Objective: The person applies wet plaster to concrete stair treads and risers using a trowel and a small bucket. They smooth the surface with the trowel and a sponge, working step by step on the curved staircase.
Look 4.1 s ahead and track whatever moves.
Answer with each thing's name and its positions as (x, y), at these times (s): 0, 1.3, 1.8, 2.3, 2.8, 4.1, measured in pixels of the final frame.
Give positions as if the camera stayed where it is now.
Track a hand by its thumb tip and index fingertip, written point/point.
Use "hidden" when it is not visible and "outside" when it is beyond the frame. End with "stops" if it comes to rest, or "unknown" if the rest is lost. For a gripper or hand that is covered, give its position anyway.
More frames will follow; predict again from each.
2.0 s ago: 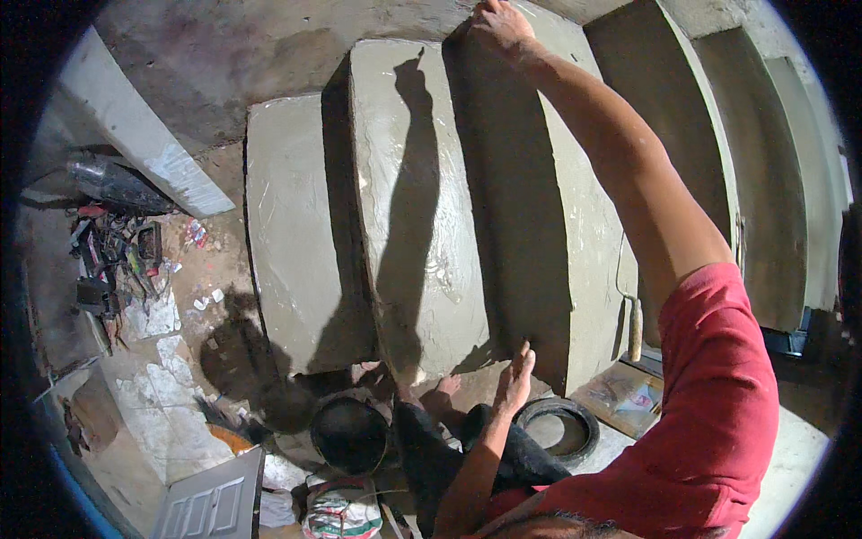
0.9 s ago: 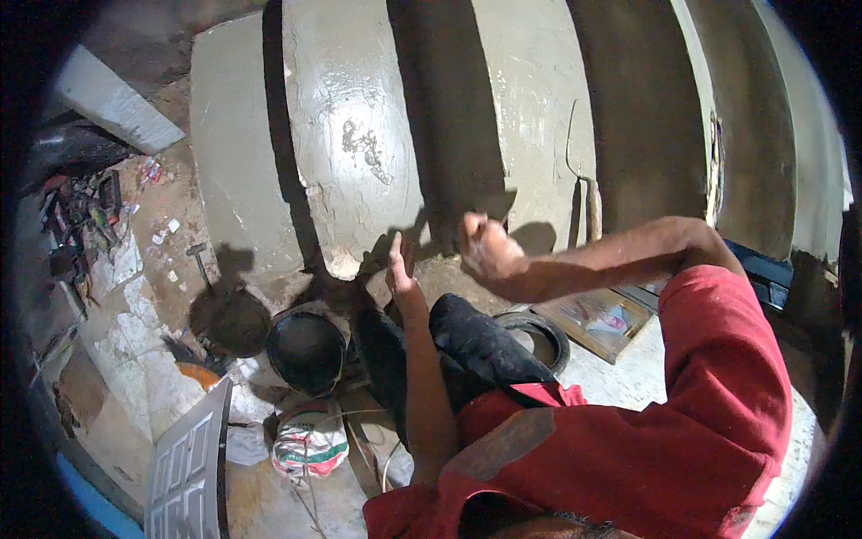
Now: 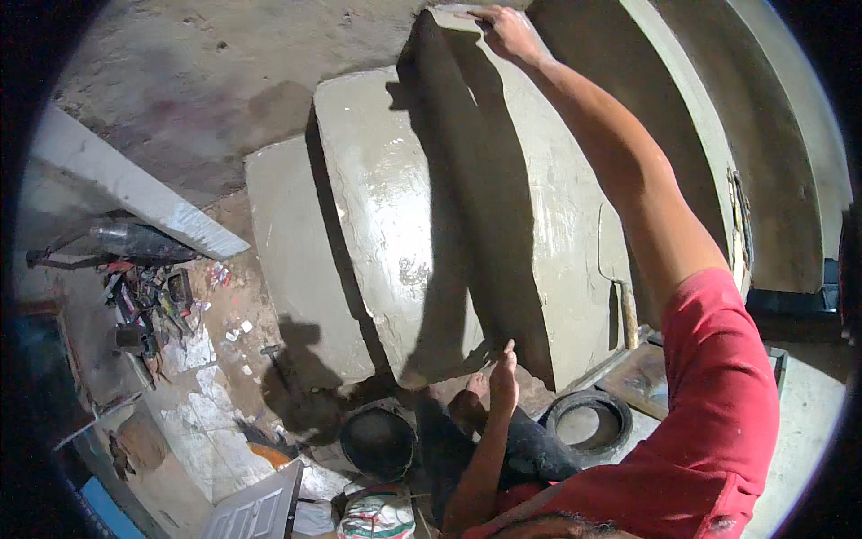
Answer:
red plastering scraper: (466, 15) (559, 325) (555, 379) (458, 287) (536, 49) (565, 260)
left hand: (503, 351)/(502, 341) (497, 366)/(496, 347) (465, 380)/(474, 363) (415, 374)/(422, 359) (502, 342)/(502, 332) (500, 347)/(492, 339)
right hand: (481, 22)/(464, 9) (580, 340)/(569, 319) (574, 402)/(565, 378) (479, 317)/(462, 288) (554, 69)/(546, 50) (588, 276)/(574, 257)

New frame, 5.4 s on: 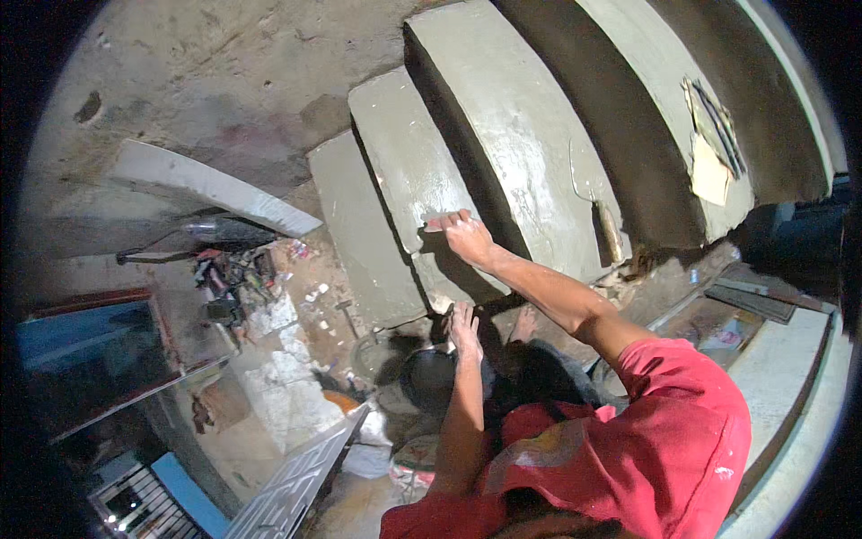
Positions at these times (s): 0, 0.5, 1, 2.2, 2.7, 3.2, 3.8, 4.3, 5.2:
red plastering scraper: (436, 221) (405, 29) (416, 43) (440, 278) (409, 82) (420, 19) (490, 119) (543, 253) (412, 149)
left hand: (455, 311)/(459, 304) (489, 301)/(484, 288) (489, 297)/(492, 287) (479, 325)/(480, 314) (499, 304)/(494, 294) (520, 275)/(521, 263) (519, 279)/(517, 263) (511, 293)/(512, 281) (503, 272)/(501, 260)
right hand: (452, 235)/(445, 224) (421, 42)/(413, 36) (430, 50)/(428, 42) (468, 293)/(462, 279) (441, 90)/(412, 84) (436, 24)/(426, 20) (522, 133)/(497, 112) (571, 269)/(555, 244) (430, 150)/(425, 141)

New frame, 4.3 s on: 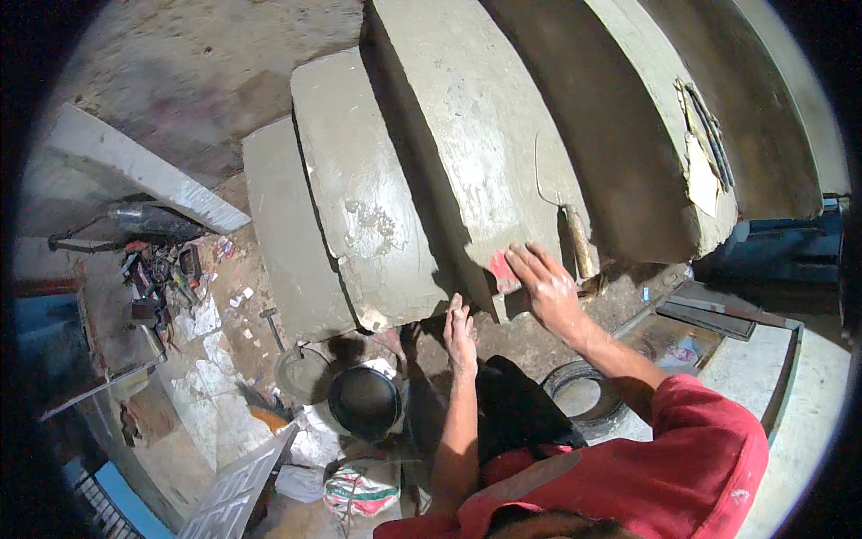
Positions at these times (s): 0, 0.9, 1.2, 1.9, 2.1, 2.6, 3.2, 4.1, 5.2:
red plastering scraper: (497, 263) (351, 134) outside (455, 164) (480, 261) (354, 216) (541, 240) (589, 177) (118, 343)
wooden-handled pointed trowel: (562, 203) (562, 203) (562, 203) (562, 203) (562, 203) (562, 203) (562, 203) (589, 186) (104, 343)
left hand: (455, 309)/(456, 295) (446, 284)/(444, 270) (457, 283)/(455, 269) (464, 284)/(463, 274) (462, 300)/(456, 287) (393, 360)/(392, 348) (351, 351)/(356, 349) (407, 458)/(404, 457) (270, 436)/(268, 428)
right hand: (531, 284)/(513, 253) (372, 136)/(367, 125) (370, 21)/(370, 11) (469, 188)/(465, 168) (500, 285)/(495, 268) (381, 253)/(373, 223) (544, 262)/(545, 254) (590, 192)/(578, 184) (116, 339)/(123, 335)

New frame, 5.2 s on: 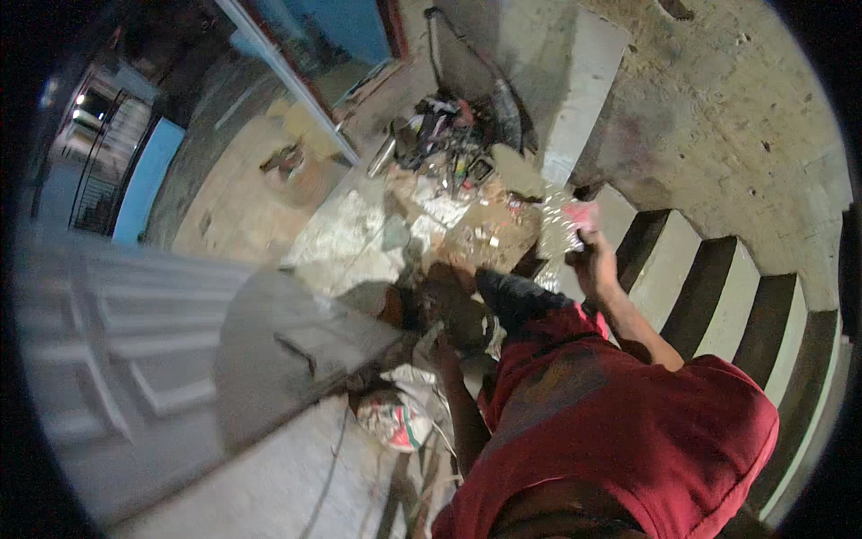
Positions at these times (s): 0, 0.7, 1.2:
red plastering scraper: (567, 222) (518, 116) (582, 166)
wooden-handled pointed trowel: (531, 186) (472, 88) (539, 114)
left hand: (447, 338)/(445, 330) (476, 151)/(481, 138) (539, 109)/(540, 126)
right hand: (586, 231)/(576, 227) (515, 129)/(504, 129) (574, 173)/(571, 174)

